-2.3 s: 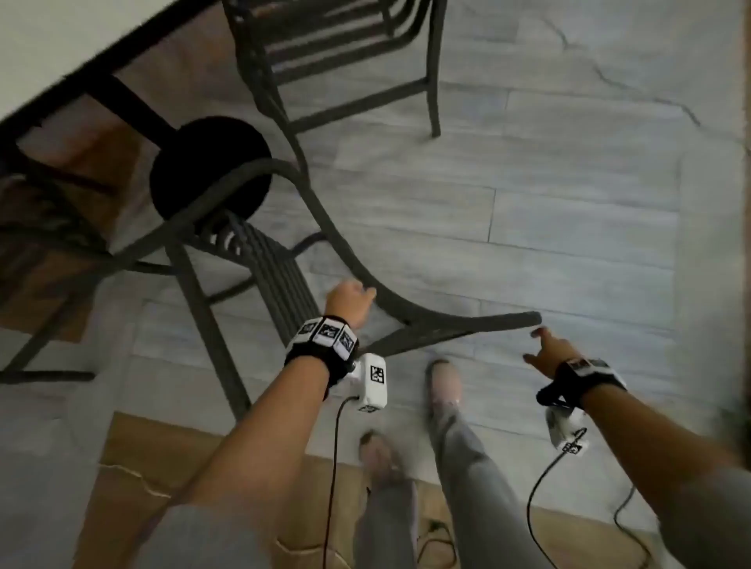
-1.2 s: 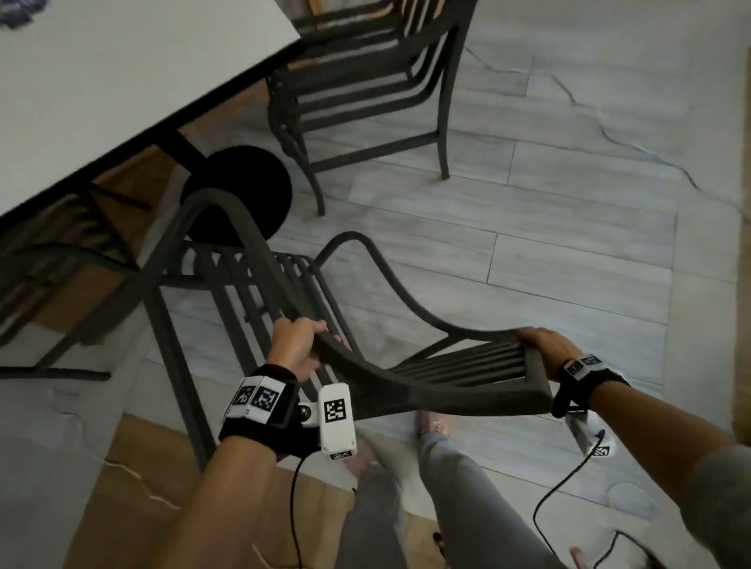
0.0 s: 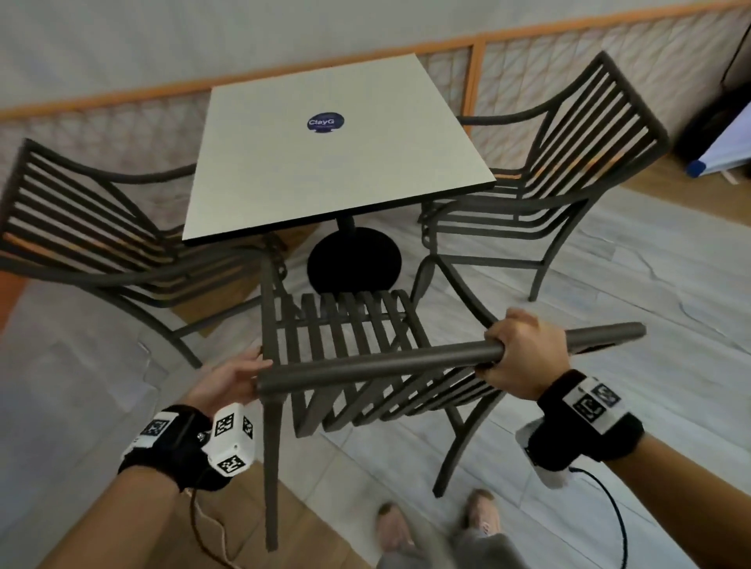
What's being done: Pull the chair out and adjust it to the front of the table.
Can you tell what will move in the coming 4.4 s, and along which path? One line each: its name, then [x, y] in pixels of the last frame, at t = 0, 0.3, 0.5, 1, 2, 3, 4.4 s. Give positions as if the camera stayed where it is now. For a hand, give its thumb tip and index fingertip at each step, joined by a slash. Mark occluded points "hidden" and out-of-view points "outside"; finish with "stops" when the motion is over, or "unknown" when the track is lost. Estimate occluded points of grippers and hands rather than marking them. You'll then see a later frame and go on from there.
dark slatted metal armchair: [358, 352] [352, 391] [354, 423] [345, 451] [368, 434] [375, 414] [368, 344]
left hand: [273, 359]/[285, 357] [247, 420]/[263, 391] [217, 464]/[246, 419] [199, 471]/[203, 473] [225, 445]/[238, 438] [281, 423]/[279, 413] [305, 404]/[345, 386]
right hand: [481, 367]/[494, 363] [483, 422]/[481, 412] [454, 491]/[452, 483] outside/[374, 549] [471, 391]/[454, 340] [449, 402]/[439, 384] [437, 378]/[413, 363]

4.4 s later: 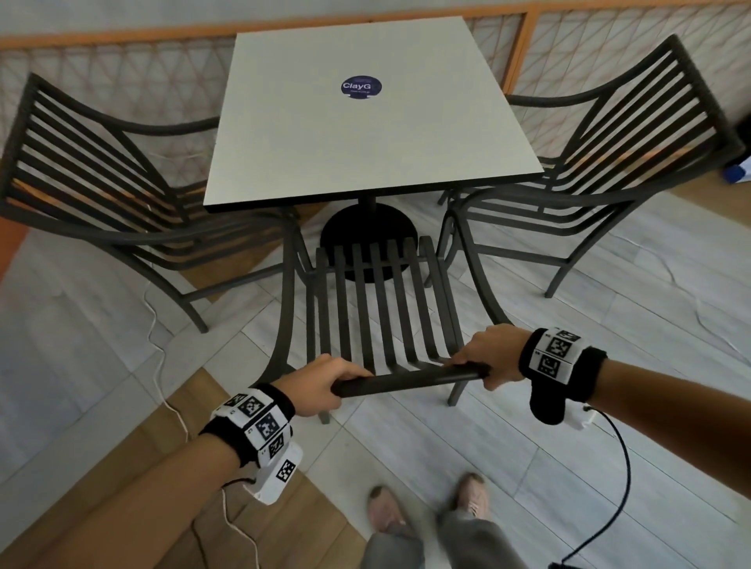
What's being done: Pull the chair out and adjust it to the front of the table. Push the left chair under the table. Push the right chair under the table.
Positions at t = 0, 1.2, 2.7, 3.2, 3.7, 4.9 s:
dark slatted metal armchair: [381, 328] [442, 207] stops
dark slatted metal armchair: [176, 223] [176, 223] [186, 210] stops
left hand: [335, 400]/[378, 384] [155, 255]/[163, 250] [113, 212]/[93, 221] [117, 208]/[78, 205] [180, 211]/[179, 185] [521, 213]/[519, 192]
right hand: [477, 385]/[450, 366] [245, 237]/[238, 228] [231, 218]/[227, 209] [226, 218]/[223, 205] [206, 227]/[206, 214] [595, 217]/[587, 189]

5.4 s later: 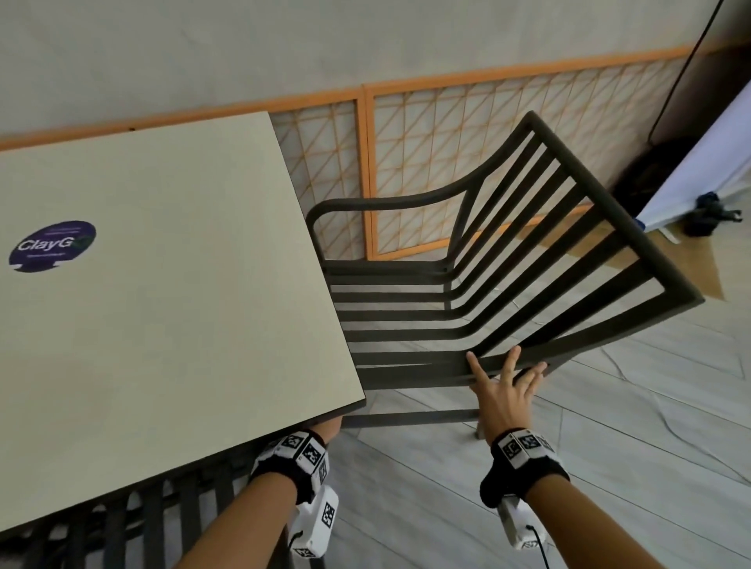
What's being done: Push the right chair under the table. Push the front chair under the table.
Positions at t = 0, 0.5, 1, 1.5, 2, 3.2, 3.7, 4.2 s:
dark slatted metal armchair: [464, 311] [447, 308] [423, 297] [432, 293] stops
right hand: [480, 398]/[473, 355] [477, 370]/[455, 351] [446, 350]/[429, 320] [449, 353]/[433, 326] [445, 387]/[432, 352] unknown

